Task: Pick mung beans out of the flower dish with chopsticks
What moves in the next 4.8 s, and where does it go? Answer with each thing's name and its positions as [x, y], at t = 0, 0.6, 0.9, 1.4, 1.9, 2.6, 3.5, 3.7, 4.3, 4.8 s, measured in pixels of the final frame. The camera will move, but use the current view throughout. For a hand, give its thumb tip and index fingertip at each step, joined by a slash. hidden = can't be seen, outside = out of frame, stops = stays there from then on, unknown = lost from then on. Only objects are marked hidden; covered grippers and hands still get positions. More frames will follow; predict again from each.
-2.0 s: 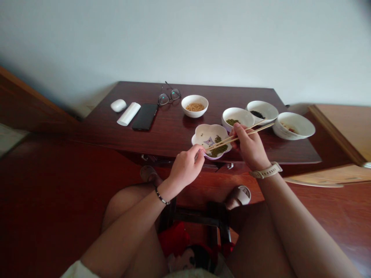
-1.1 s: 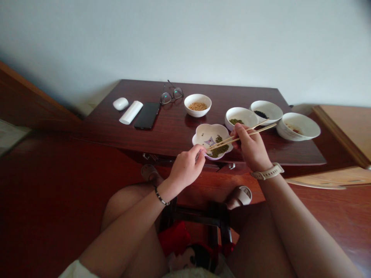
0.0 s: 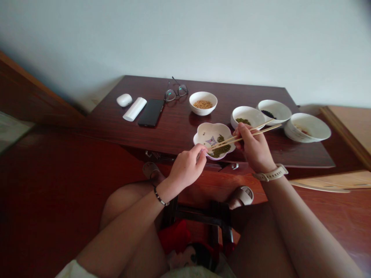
right hand: [238, 123]/[238, 137] [238, 123]/[238, 138] [238, 123]/[237, 138] [236, 124]/[235, 139] [234, 124]/[234, 139] [236, 124]/[235, 139] [238, 123]/[236, 138] [238, 123]/[237, 138] [243, 125]/[239, 138] [246, 124]/[240, 137]

